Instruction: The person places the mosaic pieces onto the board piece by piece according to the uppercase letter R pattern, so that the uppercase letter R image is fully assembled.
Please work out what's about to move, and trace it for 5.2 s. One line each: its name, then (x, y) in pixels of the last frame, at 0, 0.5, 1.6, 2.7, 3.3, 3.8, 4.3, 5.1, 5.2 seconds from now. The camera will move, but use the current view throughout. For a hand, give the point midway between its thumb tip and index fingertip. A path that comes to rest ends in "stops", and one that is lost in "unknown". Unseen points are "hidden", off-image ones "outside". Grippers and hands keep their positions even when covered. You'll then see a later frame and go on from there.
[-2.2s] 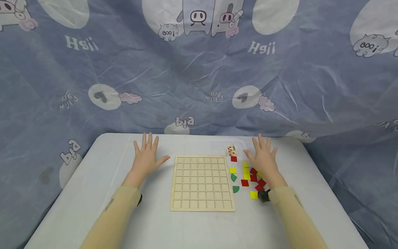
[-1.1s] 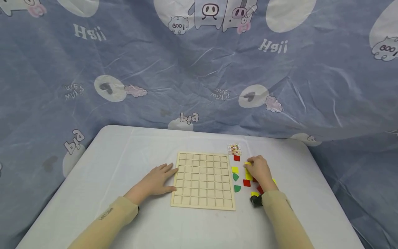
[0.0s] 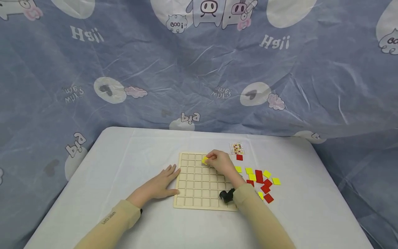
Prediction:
red square tile: (239, 157) (239, 157) (239, 158) (228, 155) (206, 163) stops
right hand: (211, 160) (203, 162) (244, 156) (234, 156) (210, 161) (209, 162) (220, 158) (252, 169) (252, 170)

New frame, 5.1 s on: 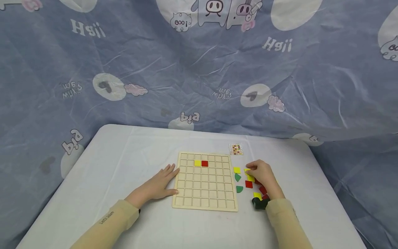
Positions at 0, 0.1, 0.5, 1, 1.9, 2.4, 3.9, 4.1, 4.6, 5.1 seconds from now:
yellow square tile: (248, 171) (248, 171) (248, 171) (240, 167) (212, 164) stops
green quarter-circle tile: (238, 178) (238, 178) (238, 178) (238, 178) hidden hidden (238, 177) (238, 175) (230, 162) (222, 161)
right hand: (251, 170) (251, 171) (251, 173) (244, 167) (216, 162) (219, 160) (241, 179) (242, 178) (234, 164) (227, 160)

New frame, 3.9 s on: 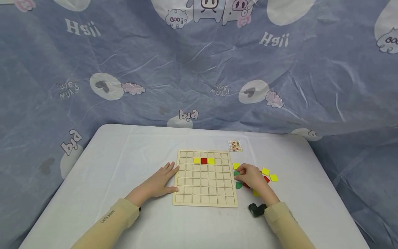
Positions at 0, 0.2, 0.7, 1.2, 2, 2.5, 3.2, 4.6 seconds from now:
green quarter-circle tile: (237, 174) (237, 171) (229, 159) (221, 158) (217, 161) stops
red square tile: (259, 172) (259, 172) (259, 172) (259, 172) (259, 172) (259, 172) (258, 173) (223, 166)
right hand: (241, 176) (241, 174) (233, 161) (226, 157) (222, 161) (232, 156) (261, 170) (229, 165)

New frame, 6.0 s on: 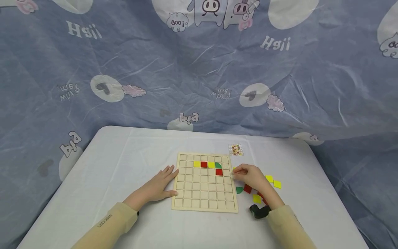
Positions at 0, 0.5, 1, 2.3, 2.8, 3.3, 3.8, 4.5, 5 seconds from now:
green quarter-circle tile: (239, 190) (240, 189) (240, 189) (219, 178) stops
yellow square tile: (234, 169) (234, 169) (234, 169) (234, 169) (234, 169) (234, 169) (234, 169) (237, 170) (226, 167)
right hand: (238, 175) (242, 191) (242, 192) (223, 177) (223, 178) (235, 169) (244, 168) (240, 172) (230, 167)

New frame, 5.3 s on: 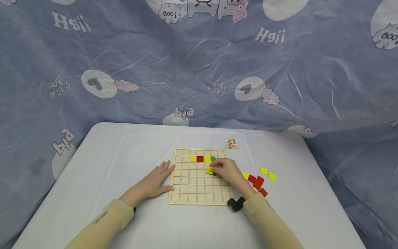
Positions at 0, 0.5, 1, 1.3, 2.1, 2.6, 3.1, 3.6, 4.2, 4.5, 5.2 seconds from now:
red square tile: (252, 178) (252, 178) (252, 178) (252, 178) (252, 178) (246, 173) (212, 168) (202, 172) stops
right hand: (214, 169) (212, 171) (223, 165) (245, 165) (255, 180) (249, 175) (217, 168) (205, 172) (205, 170) (222, 161) (248, 174)

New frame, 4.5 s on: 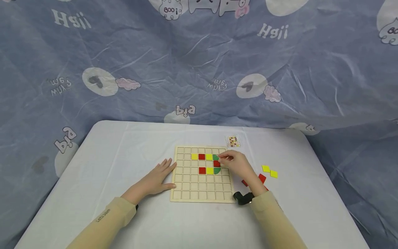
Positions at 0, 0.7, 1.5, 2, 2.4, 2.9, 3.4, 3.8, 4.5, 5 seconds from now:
yellow square tile: (246, 173) (246, 172) (245, 172) (223, 165) (200, 167) (195, 170) stops
right hand: (223, 159) (250, 172) (249, 173) (228, 164) (205, 166) (200, 169) (200, 168) (223, 159) (247, 182) (245, 183)

